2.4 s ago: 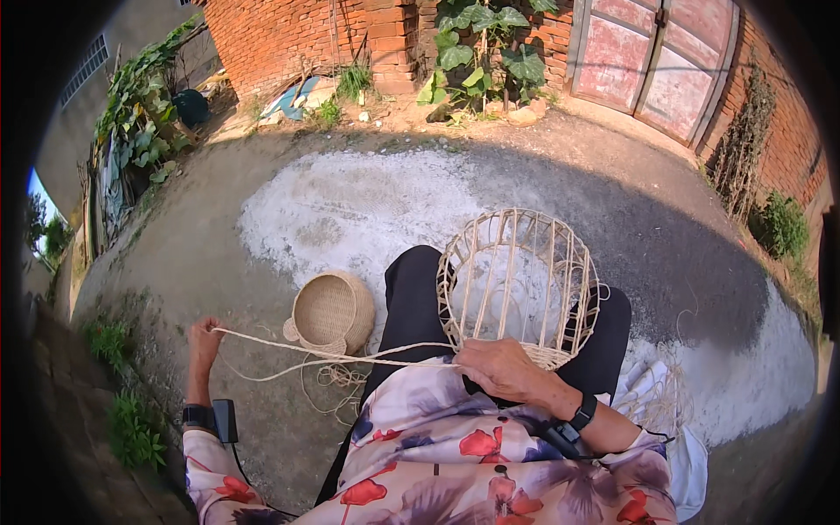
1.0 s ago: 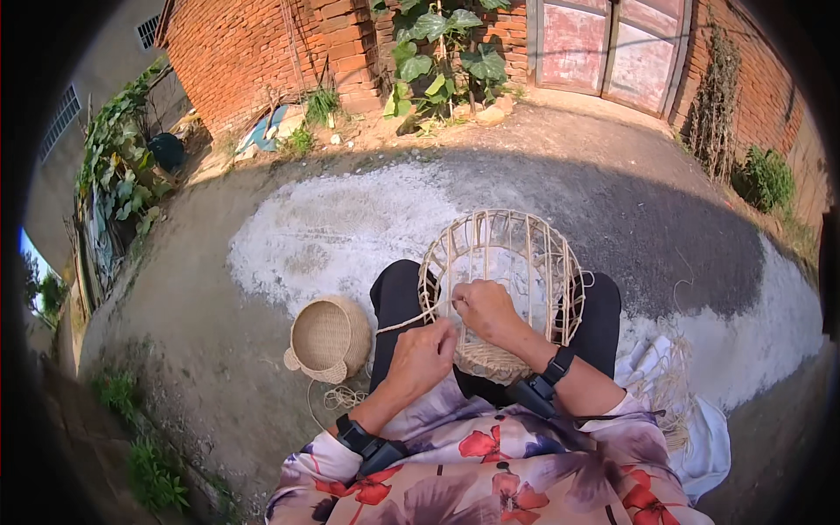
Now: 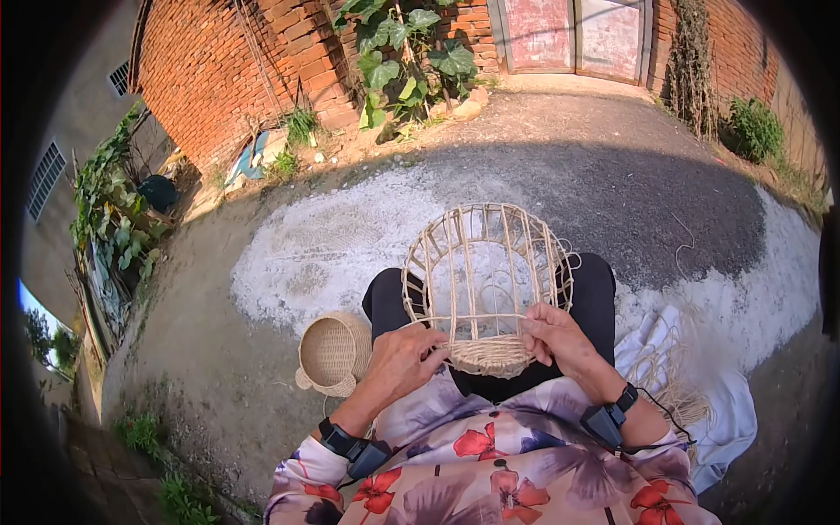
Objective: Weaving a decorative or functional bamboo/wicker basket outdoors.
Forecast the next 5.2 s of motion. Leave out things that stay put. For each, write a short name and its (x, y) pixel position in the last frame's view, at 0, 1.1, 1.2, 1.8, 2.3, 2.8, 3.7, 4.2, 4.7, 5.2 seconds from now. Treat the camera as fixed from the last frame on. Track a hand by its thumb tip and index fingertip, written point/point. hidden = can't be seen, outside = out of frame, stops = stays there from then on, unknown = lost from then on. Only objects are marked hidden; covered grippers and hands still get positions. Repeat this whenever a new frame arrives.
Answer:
long beige weaving strand: (472, 316) (503, 311) (532, 308) (522, 297) (500, 294) (593, 301) (547, 331) (548, 315) (538, 308) (532, 305)
left hand: (445, 357)/(447, 343) (482, 339)/(478, 337) (490, 332)/(487, 329) (521, 332)/(514, 326) (527, 359)/(518, 324) (519, 352)/(510, 328) (532, 339)/(536, 318) (528, 337)/(531, 321) (524, 298)/(535, 288) (522, 300)/(547, 280)
right hand: (523, 321)/(525, 327) (560, 319)/(561, 310) (583, 318)/(586, 313) (520, 292)/(519, 289) (512, 292)/(513, 283) (653, 306)/(659, 296) (561, 343)/(567, 334) (567, 314)/(568, 314) (548, 322)/(554, 320) (554, 325)/(556, 323)

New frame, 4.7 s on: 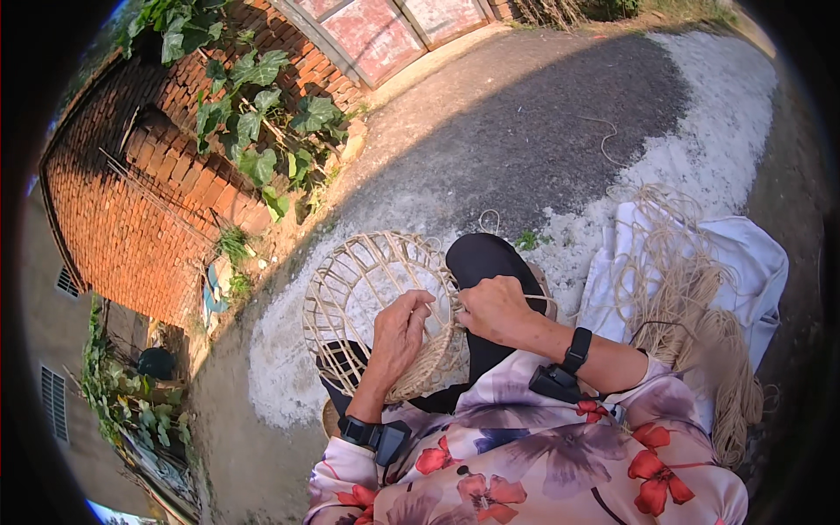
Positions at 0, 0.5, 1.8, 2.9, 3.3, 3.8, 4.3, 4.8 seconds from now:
long beige weaving strand: (446, 310) (440, 311) (439, 307) (419, 346) (318, 409) (346, 406) (346, 414) (347, 437)
left hand: (424, 312)/(429, 297) (427, 312)/(440, 281) (440, 320)/(433, 309) (389, 377)/(393, 364) (233, 464)/(233, 460) (406, 360)/(400, 344) (401, 366)/(398, 366) (404, 373)/(404, 369)
right hand: (467, 315)/(475, 309) (472, 316)/(475, 311) (461, 306)/(451, 308) (468, 302)/(460, 308) (470, 301)/(461, 304) (458, 320)/(459, 311) (460, 317)/(467, 321) (460, 334)/(469, 322)

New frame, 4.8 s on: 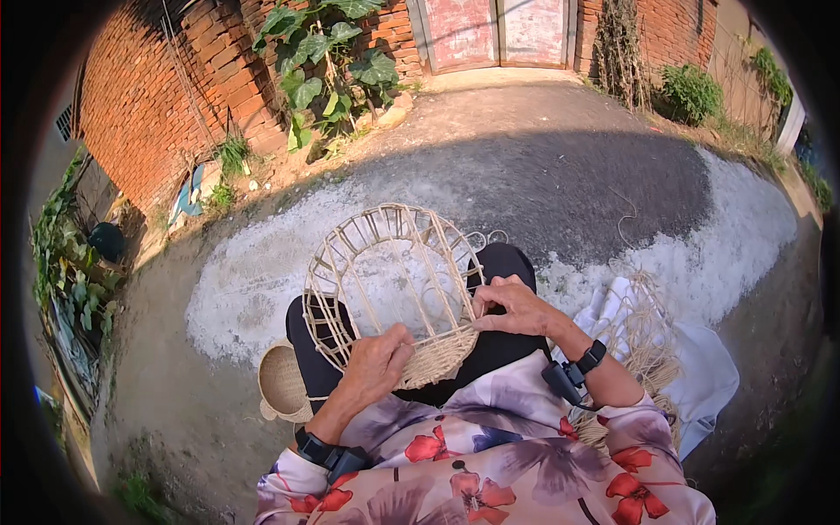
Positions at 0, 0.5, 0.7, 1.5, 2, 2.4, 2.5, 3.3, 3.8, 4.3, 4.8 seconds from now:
round open wicker basket frame: (394, 295) (396, 290) (395, 289) (394, 287) (393, 287) (392, 289) (392, 290) (387, 287) (378, 294) (378, 297) (378, 290)
long beige weaving strand: (320, 398) (322, 394) (320, 393) (316, 393) (318, 389) (428, 304) (426, 300) (343, 331) (320, 248) (327, 256) (362, 313)
left hand: (407, 349)/(407, 345) (410, 354)/(417, 348) (407, 350)/(416, 343) (403, 345)/(411, 341) (404, 350)/(410, 345) (425, 288)/(428, 282) (426, 283)/(432, 274) (417, 323)/(427, 286) (361, 333)/(378, 330) (356, 335)/(368, 334) (342, 351)/(354, 344)
right hand: (475, 330)/(484, 322) (482, 312)/(482, 297) (492, 335)/(476, 312) (476, 334)/(467, 321) (485, 337)/(466, 313) (452, 354)/(444, 330) (449, 352)/(444, 327) (454, 334)/(441, 329) (468, 301)/(456, 285) (460, 303)/(450, 290) (424, 345)/(405, 329)

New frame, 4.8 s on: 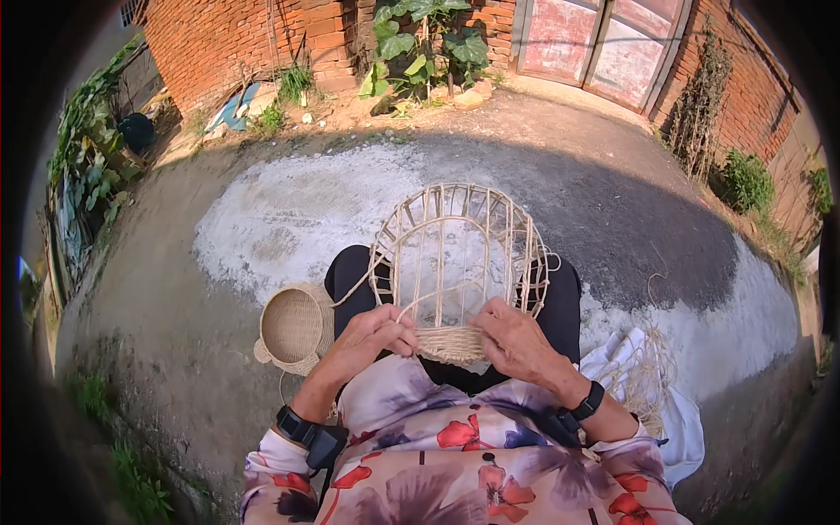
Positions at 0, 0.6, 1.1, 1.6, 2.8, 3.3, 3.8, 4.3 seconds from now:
long beige weaving strand: (433, 291) (476, 268) (352, 294) (399, 249) (364, 335) (285, 354) (348, 276) (357, 280)
left hand: (402, 325)/(412, 320) (458, 278)/(454, 277) (395, 301)/(408, 293) (392, 238)/(406, 233) (319, 327)/(311, 333) (183, 361)/(183, 361) (363, 326)/(371, 322) (405, 309)/(399, 305)
right hand: (485, 342)/(472, 321) (454, 362)/(456, 335) (463, 363)/(454, 336) (438, 369)/(426, 330) (430, 355)/(428, 331) (396, 350)/(395, 338) (390, 289)/(396, 313) (393, 286)/(398, 310)

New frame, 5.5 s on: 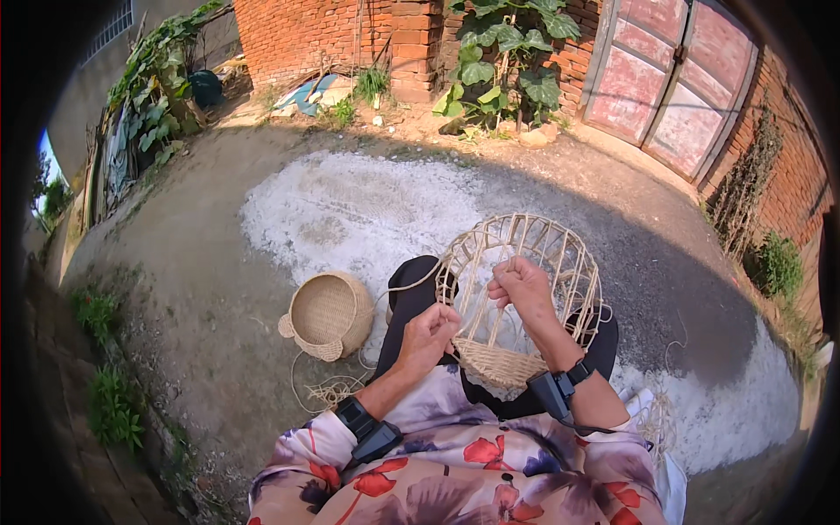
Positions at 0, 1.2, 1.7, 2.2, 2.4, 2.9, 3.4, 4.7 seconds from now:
long beige weaving strand: (420, 280) (422, 291) (411, 297) (463, 293) (480, 301) (512, 311) (491, 293) (557, 333)
left hand: (454, 325)/(454, 323) (445, 328)/(454, 316) (425, 332)/(437, 306) (426, 310)/(429, 301) (466, 335)/(472, 321) (499, 352)/(501, 344) (498, 346)/(492, 345) (529, 361)/(527, 355)
right hand: (496, 269)/(496, 276) (517, 347)/(510, 339) (527, 332)/(523, 328) (533, 332)/(529, 329) (536, 338)/(530, 345) (562, 334)/(558, 341) (513, 315)/(513, 308) (567, 355)/(569, 335)

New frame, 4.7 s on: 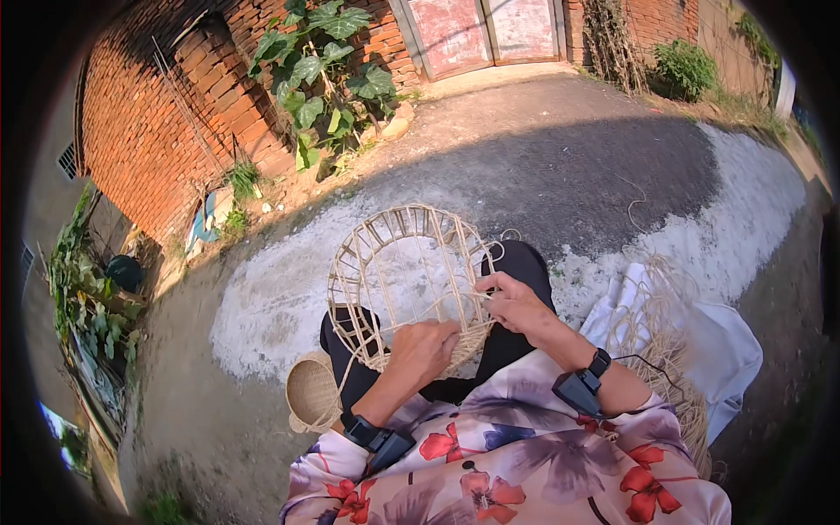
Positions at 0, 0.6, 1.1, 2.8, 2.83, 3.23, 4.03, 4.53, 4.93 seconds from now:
long beige weaving strand: (466, 298) (541, 307) (537, 270) (499, 334) (500, 333) (566, 207) (528, 262) (535, 274) (518, 344)
left hand: (456, 338)/(453, 333) (479, 328)/(478, 324) (480, 323)/(476, 322) (488, 334)/(481, 324) (490, 331)/(484, 323) (485, 322)/(474, 320) (479, 339)/(473, 327) (483, 333)/(475, 320) (492, 331)/(481, 321)
right hand: (490, 310)/(481, 291) (624, 255)/(620, 282) (508, 285)/(502, 294) (511, 338)/(512, 344) (513, 338)/(513, 346) (682, 193)/(656, 181) (491, 334)/(492, 324) (489, 332)/(489, 322) (518, 313)/(518, 305)

